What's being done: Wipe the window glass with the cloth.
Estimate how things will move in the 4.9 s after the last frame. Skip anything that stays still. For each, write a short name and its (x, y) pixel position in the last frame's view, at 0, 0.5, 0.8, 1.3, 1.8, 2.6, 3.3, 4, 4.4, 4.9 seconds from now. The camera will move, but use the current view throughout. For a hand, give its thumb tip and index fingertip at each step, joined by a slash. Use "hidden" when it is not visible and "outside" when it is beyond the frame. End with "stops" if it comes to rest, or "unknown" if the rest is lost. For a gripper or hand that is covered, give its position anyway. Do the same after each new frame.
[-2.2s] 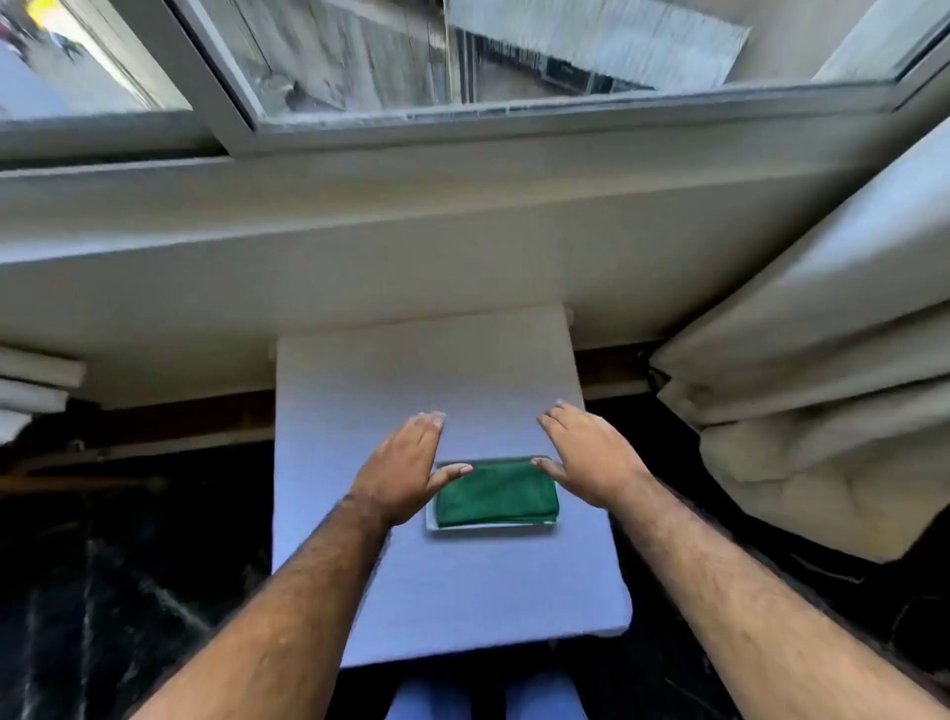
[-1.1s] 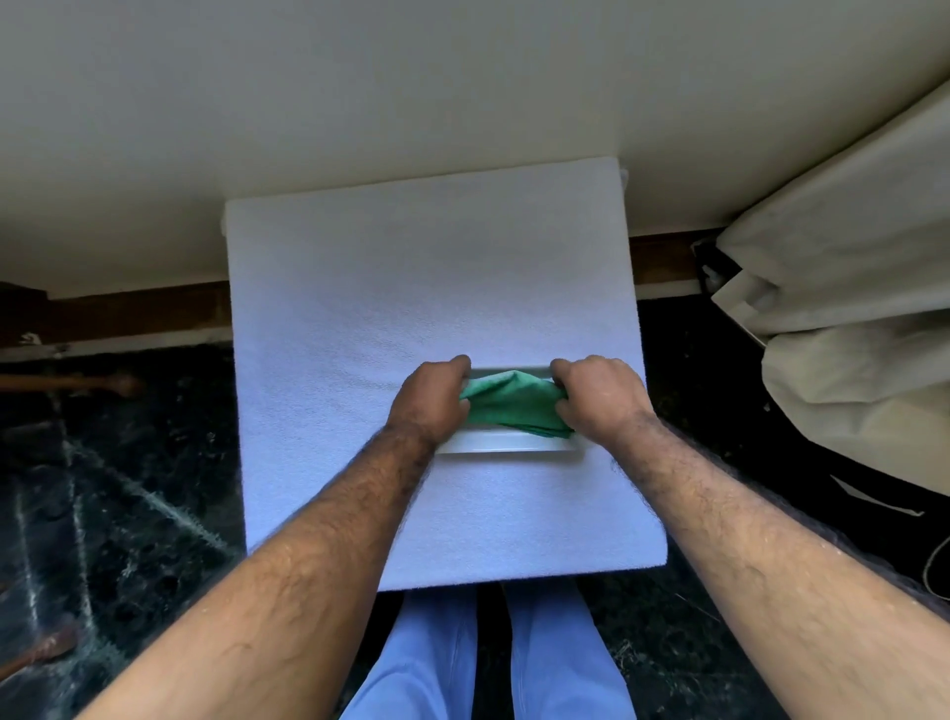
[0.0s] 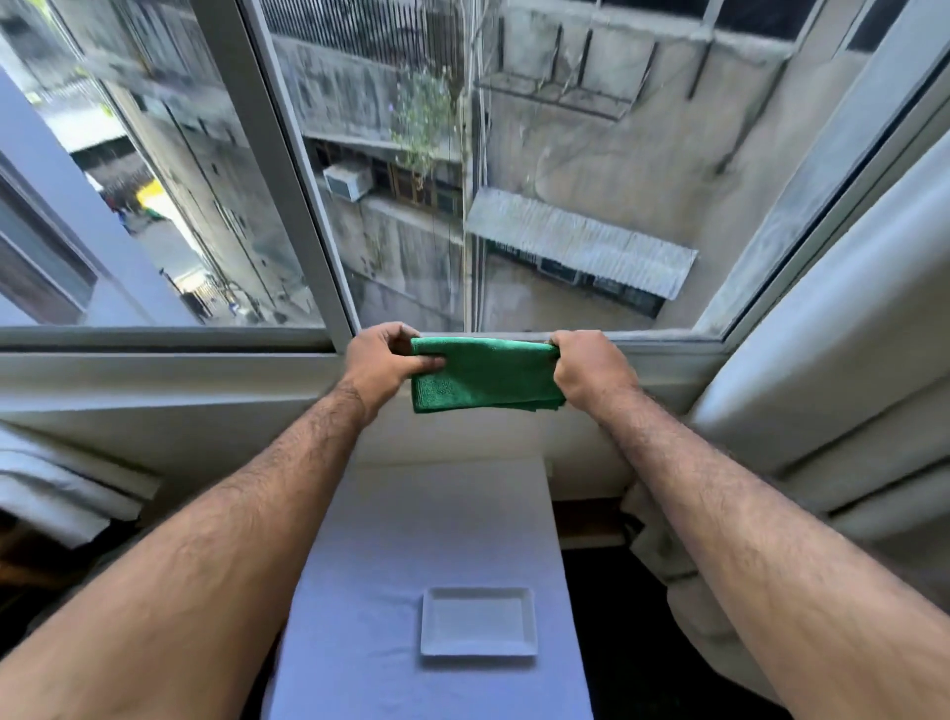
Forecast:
folded green cloth: (487, 374) (504, 56) outside hidden outside outside hidden hidden outside outside
left hand: (438, 371)/(425, 350) (404, 58)/(391, 38) outside unknown
right hand: (577, 355)/(550, 352) (658, 60)/(613, 55) outside outside outside outside unknown

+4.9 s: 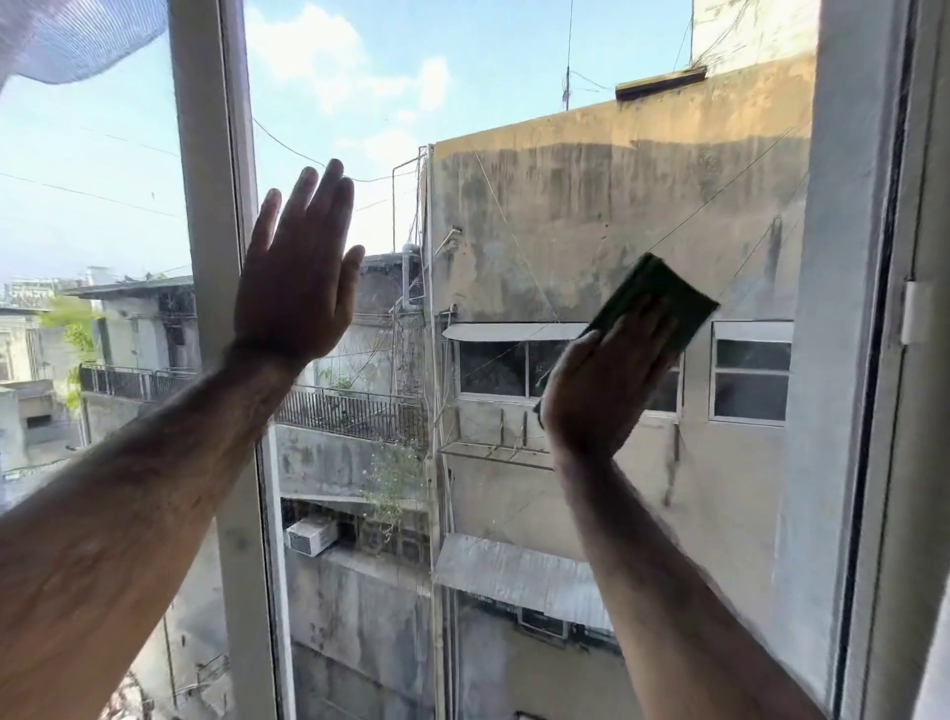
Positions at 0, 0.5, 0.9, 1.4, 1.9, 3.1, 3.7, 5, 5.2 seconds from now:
folded green cloth: (629, 341) (661, 297) (598, 429) (588, 470) (594, 389) (468, 385) (535, 362) (520, 390) (522, 393)
left hand: (350, 242)/(335, 170) (350, 244)/(338, 173) (352, 247)/(339, 173) (347, 247)/(334, 172) (350, 247)/(337, 171) (352, 244)/(340, 172) (350, 246)/(335, 172) (391, 268)/(376, 233) (458, 339)/(438, 322)
right hand: (604, 337)/(653, 301) (639, 286)/(671, 238) (570, 429)/(576, 381) (556, 467)/(565, 418) (570, 389)/(578, 343) (452, 394)/(435, 335) (505, 353)/(525, 301) (483, 430)/(486, 373) (507, 406)/(485, 378)

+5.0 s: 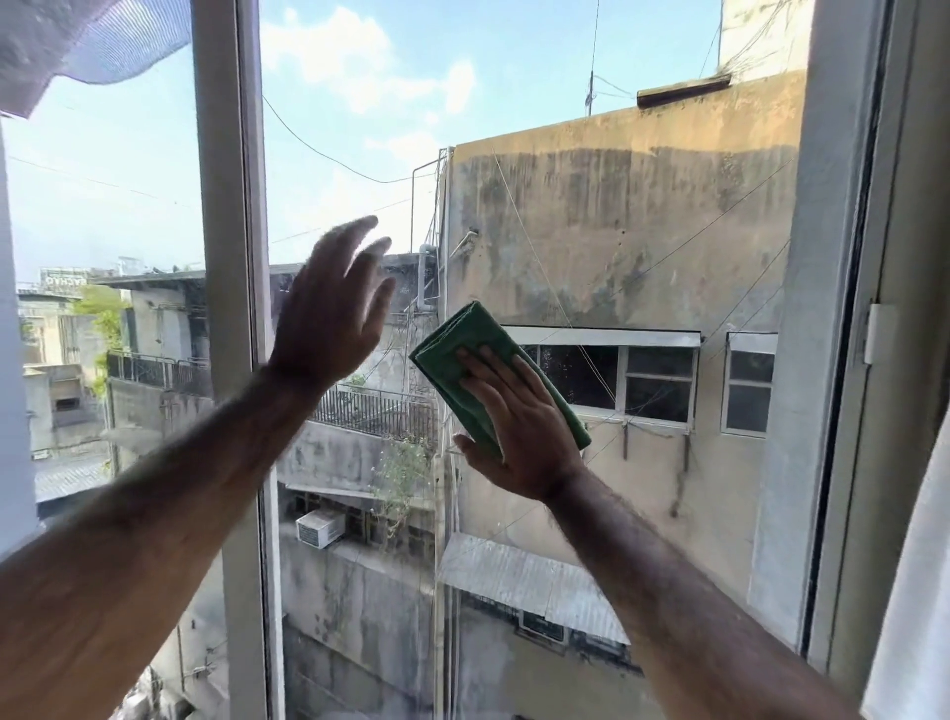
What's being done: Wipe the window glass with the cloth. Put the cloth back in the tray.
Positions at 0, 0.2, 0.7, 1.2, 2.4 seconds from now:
folded green cloth: (497, 390) (497, 393) (501, 396) (512, 417) outside
left hand: (380, 276)/(369, 244) (438, 342)/(423, 325) (437, 353)/(438, 345) (406, 377)/(409, 378) outside
right hand: (461, 426)/(466, 373) (484, 405)/(465, 379) (512, 401)/(556, 351) (575, 421)/(583, 414) outside

